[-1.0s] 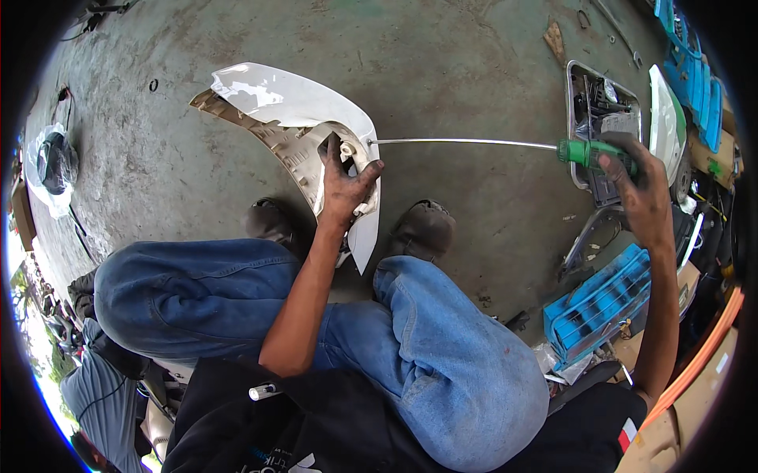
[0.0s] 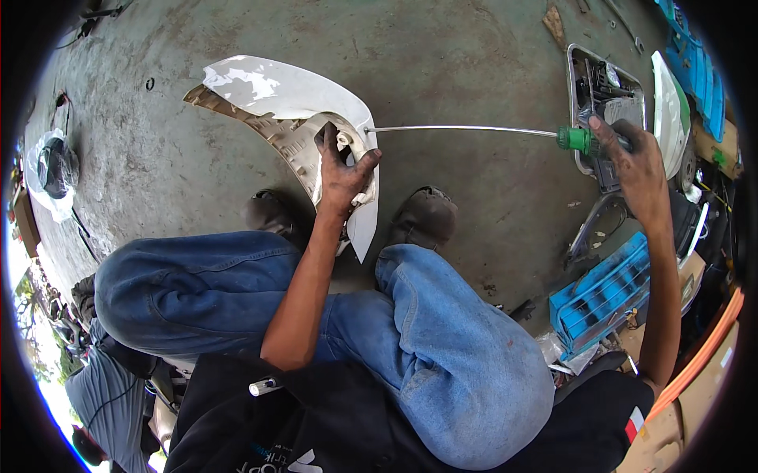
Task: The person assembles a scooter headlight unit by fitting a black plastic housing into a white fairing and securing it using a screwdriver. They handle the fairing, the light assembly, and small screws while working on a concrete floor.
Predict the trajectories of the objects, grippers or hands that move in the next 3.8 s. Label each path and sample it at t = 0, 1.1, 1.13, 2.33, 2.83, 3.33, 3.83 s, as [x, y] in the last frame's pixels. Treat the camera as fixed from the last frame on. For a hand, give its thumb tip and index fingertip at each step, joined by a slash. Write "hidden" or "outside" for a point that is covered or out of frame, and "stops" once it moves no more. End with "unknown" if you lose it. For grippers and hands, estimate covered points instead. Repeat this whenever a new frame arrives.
long green-handled screwdriver: [519, 131] [513, 139] [516, 142] [512, 142] [515, 144] [501, 158] [492, 160]
right hand: [592, 144]/[605, 123] [601, 135]/[614, 135] [601, 134]/[611, 137] [578, 129]/[597, 127] [575, 171]/[574, 129] [557, 184]/[573, 156] [542, 195]/[556, 193]

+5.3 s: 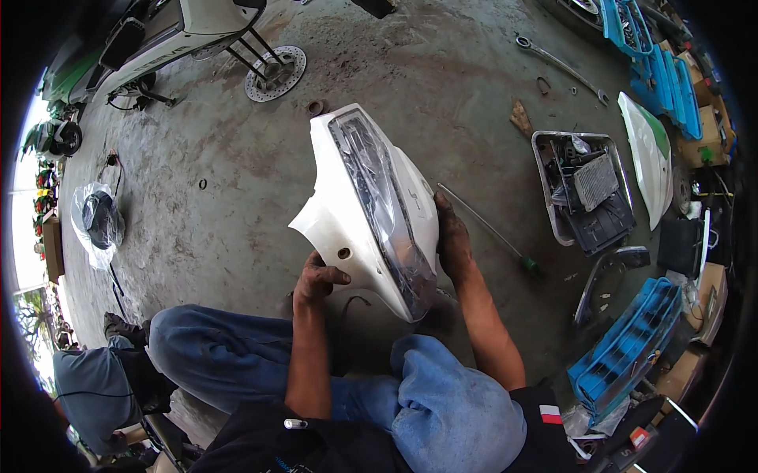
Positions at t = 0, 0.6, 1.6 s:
white scooter headlight fairing: [370, 213] [524, 274] [522, 266]
left hand: [331, 290]/[351, 246] [382, 259]/[358, 206] [203, 174]/[197, 166]
right hand: [442, 195]/[417, 212] [571, 296]/[552, 283] [583, 253]/[585, 252]

